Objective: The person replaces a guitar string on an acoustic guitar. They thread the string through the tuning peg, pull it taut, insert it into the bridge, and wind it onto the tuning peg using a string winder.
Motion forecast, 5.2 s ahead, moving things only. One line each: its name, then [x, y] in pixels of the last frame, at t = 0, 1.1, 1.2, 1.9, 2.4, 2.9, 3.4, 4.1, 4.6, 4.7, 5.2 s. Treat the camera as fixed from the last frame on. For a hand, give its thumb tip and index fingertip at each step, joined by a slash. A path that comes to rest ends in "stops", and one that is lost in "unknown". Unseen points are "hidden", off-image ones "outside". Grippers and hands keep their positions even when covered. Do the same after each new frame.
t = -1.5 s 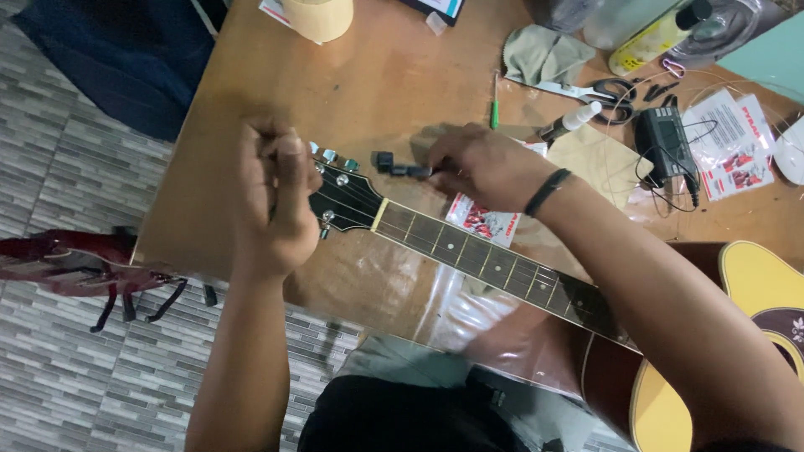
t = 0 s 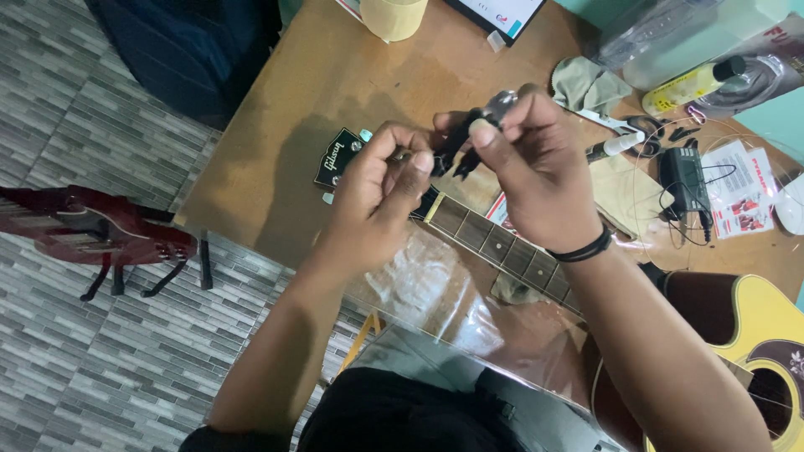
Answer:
black string winder with cutter: [472, 133] [468, 181] [471, 187] [494, 185] [506, 185] [501, 182] [499, 179] [495, 189] [495, 193] [496, 191] [511, 150]
thin metal guitar string: [433, 156] [421, 152] [425, 153] [430, 161] [447, 175] [445, 175] [444, 173] [446, 172] [456, 175] [456, 175] [444, 155]
left hand: [425, 158]/[428, 163] [415, 154]/[421, 159] [419, 155]/[422, 163] [422, 164]/[419, 171] [438, 172]/[434, 183] [438, 171]/[430, 187] [437, 171]/[433, 186] [440, 169]/[435, 183] [451, 171]/[444, 189] [453, 171]/[447, 188] [437, 156]/[435, 170]
right hand: [478, 131]/[506, 141] [476, 184]/[501, 176] [476, 188]/[502, 183] [485, 197]/[495, 185] [497, 199]/[501, 179] [494, 196]/[497, 177] [493, 192]/[495, 173] [493, 180]/[493, 206] [495, 167]/[487, 215] [498, 164]/[489, 213] [510, 145]/[502, 174]

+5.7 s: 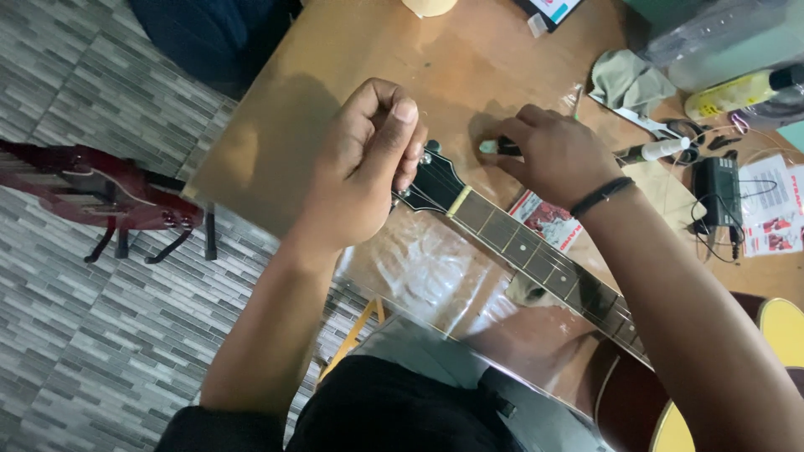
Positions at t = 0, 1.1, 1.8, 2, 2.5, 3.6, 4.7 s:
black string winder with cutter: [506, 148] [529, 124] stops
thin metal guitar string: [413, 119] [359, 147] [370, 151] [359, 145] [359, 156] stops
left hand: [409, 108]/[411, 128] [360, 144]/[351, 107] [367, 157]/[370, 151] [352, 142]/[352, 141] [345, 159]/[350, 158] [346, 166]/[351, 157] [351, 159]/[345, 163]
right hand: [492, 158]/[492, 132] [362, 149]/[361, 149] [369, 154]/[370, 147] [364, 150]/[366, 142] [370, 153]/[371, 154] [371, 161]/[375, 156] [361, 150]/[369, 156]

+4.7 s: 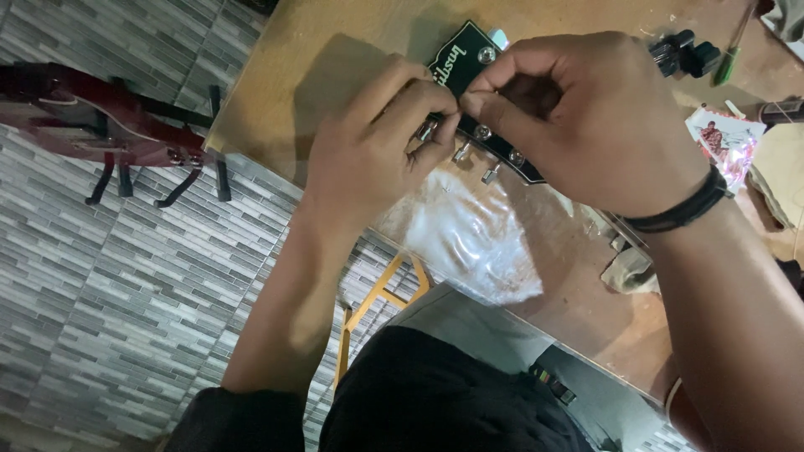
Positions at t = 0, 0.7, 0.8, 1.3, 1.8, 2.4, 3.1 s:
left hand: [449, 109]/[441, 115] [445, 117]/[445, 104] [443, 122]/[446, 95] [424, 87]/[430, 59] [429, 70]/[428, 83] [440, 94]/[435, 58] [451, 91]/[445, 111]
right hand: [466, 95]/[475, 104] [486, 103]/[492, 107] [487, 101]/[494, 104] [489, 96]/[497, 107] [557, 89]/[538, 122] [492, 80]/[512, 105] [474, 107]/[488, 98]

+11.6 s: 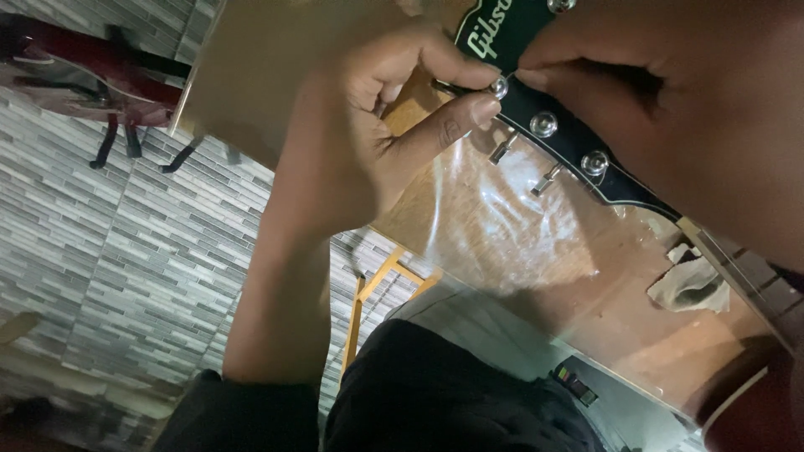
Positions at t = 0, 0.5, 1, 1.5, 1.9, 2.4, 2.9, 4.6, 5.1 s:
thin metal guitar string: [511, 77] [513, 84] [510, 87] [510, 89] [504, 95] [505, 92] [504, 90] hidden [521, 88]
left hand: [493, 105]/[487, 89] [491, 111]/[478, 95] [488, 126]/[476, 96] [482, 134]/[453, 88] [484, 137]/[467, 80] [474, 141]/[468, 95] [480, 133]/[474, 94] [482, 137]/[449, 85] [479, 137]/[439, 71]

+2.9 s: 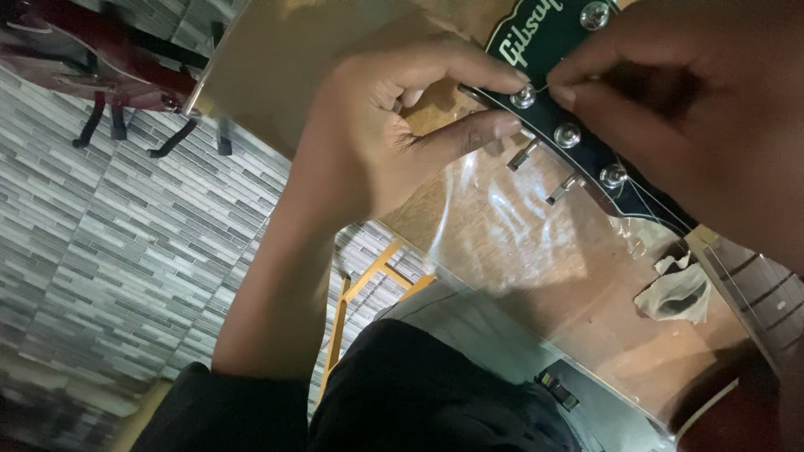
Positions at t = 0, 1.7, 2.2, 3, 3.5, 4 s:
left hand: [519, 126]/[518, 88] [521, 130]/[496, 77] [519, 130]/[489, 62] [518, 128]/[492, 56] [519, 124]/[488, 61] [519, 128]/[484, 61]

